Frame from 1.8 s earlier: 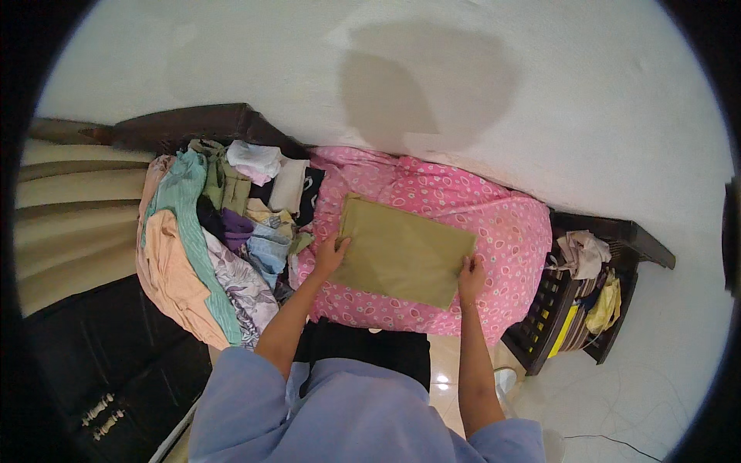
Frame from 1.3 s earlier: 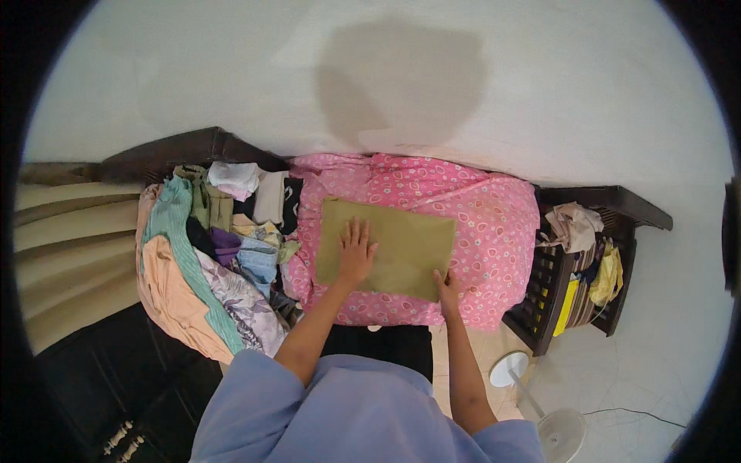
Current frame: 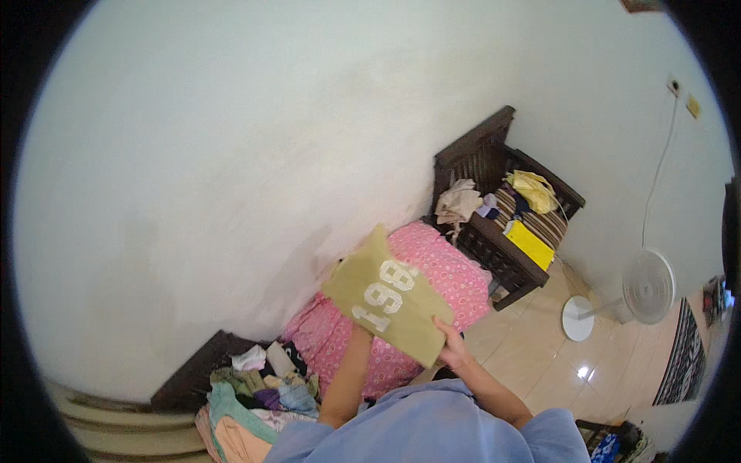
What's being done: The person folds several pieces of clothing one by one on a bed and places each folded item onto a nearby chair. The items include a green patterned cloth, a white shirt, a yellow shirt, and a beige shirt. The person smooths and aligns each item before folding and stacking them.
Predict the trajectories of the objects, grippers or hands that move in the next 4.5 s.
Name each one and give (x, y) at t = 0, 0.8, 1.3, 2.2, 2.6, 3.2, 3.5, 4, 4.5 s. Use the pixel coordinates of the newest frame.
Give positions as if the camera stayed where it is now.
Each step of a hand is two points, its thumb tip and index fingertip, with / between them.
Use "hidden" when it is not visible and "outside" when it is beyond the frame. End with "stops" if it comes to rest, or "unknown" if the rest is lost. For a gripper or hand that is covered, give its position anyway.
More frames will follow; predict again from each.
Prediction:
olive green T-shirt with white numbers: (388, 296) (535, 242) (530, 245) stops
left hand: (365, 291)/(369, 285) (500, 226)/(500, 227) (484, 237)/(483, 230) (408, 324)/(388, 319) outside outside outside outside outside
right hand: (434, 318)/(425, 313) (569, 255)/(564, 254) (534, 297)/(533, 296) (467, 283)/(461, 283) (372, 430)/(369, 431) (286, 447)/(283, 440) (262, 437)/(265, 429) outside (337, 459)/outside

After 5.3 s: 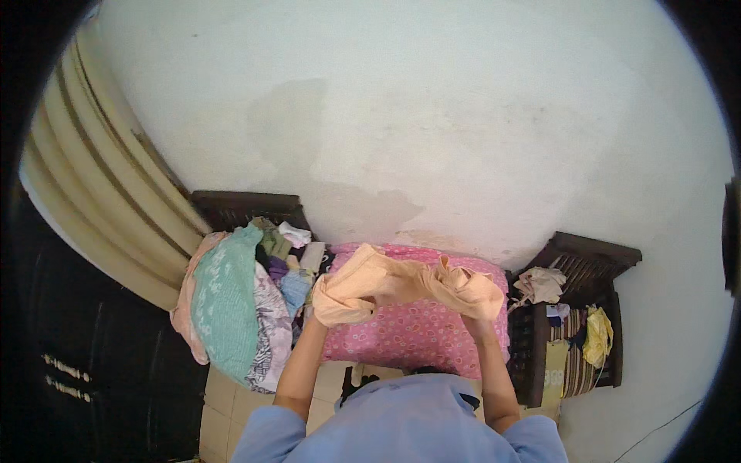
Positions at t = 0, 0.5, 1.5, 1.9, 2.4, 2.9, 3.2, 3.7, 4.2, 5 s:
peach shirt: (399, 284) (413, 288) (384, 302) (389, 297) (397, 305) (414, 314) (420, 308) (404, 305) (394, 302) (396, 287)
left hand: (357, 289)/(357, 284) (420, 312)/(421, 312) (345, 300)/(346, 283) (403, 319)/(404, 307) (433, 334)/(433, 329) (425, 308)/(431, 317) (417, 308)/(423, 318) (388, 265)/(403, 269) (314, 259)/(325, 260) (384, 290)/(388, 276)
right hand: (465, 291)/(458, 275) (434, 320)/(425, 316) (436, 304)/(437, 297) (428, 313)/(429, 303) (413, 343)/(416, 335) (414, 363)/(415, 356) (417, 352)/(418, 346) (396, 317)/(396, 313) (473, 309)/(467, 304) (421, 288)/(421, 280)

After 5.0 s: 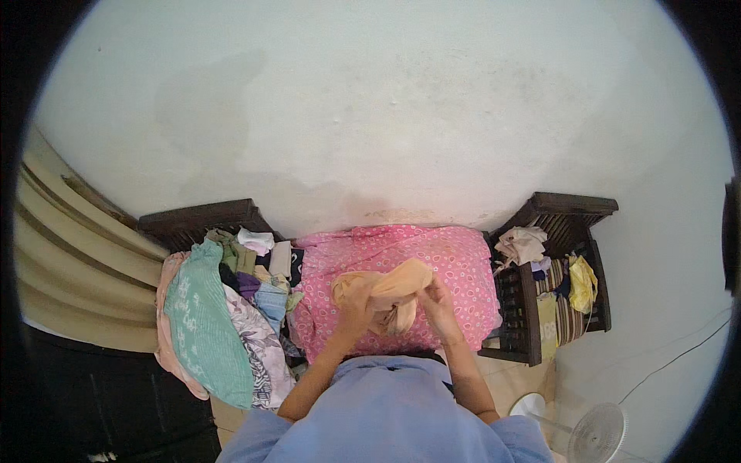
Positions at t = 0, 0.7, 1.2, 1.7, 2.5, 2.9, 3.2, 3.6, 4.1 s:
peach shirt: (388, 295) (387, 306) (351, 291) (417, 310) (372, 313) (390, 288) (377, 306) (354, 300) (382, 325)
left hand: (373, 297)/(374, 281) (387, 303)/(386, 275) (325, 265)/(328, 255) (381, 311)/(383, 300) (376, 272)/(382, 273) (380, 316)/(382, 301) (384, 288)/(389, 275) (345, 282)/(352, 269) (387, 321)/(393, 308)
right hand: (415, 292)/(413, 281) (409, 302)/(401, 289) (394, 312)/(397, 291) (395, 289)/(387, 296) (384, 328)/(381, 318) (404, 308)/(405, 292) (372, 343)/(370, 327) (390, 337)/(386, 328) (378, 327)/(373, 309)

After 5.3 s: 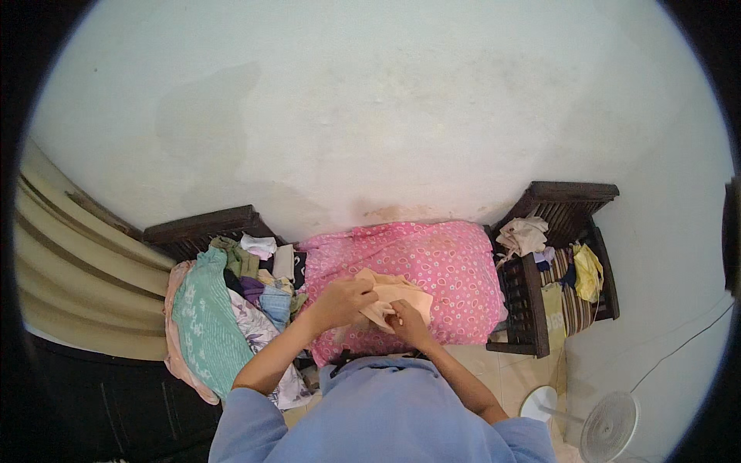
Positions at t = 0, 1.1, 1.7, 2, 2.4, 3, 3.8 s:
peach shirt: (391, 299) (449, 304) (501, 268) (447, 264) (426, 275) (392, 264) (405, 223)
left hand: (369, 307)/(374, 296) (396, 279)/(399, 267) (445, 288)/(443, 287) (367, 303)/(371, 301) (353, 311)/(360, 306) (283, 271)/(292, 269) (265, 208)/(276, 209)
right hand: (386, 318)/(388, 303) (534, 298)/(531, 295) (547, 189)/(553, 181) (388, 251)/(388, 240) (444, 313)/(436, 319) (495, 286)/(494, 281) (530, 211)/(524, 204)

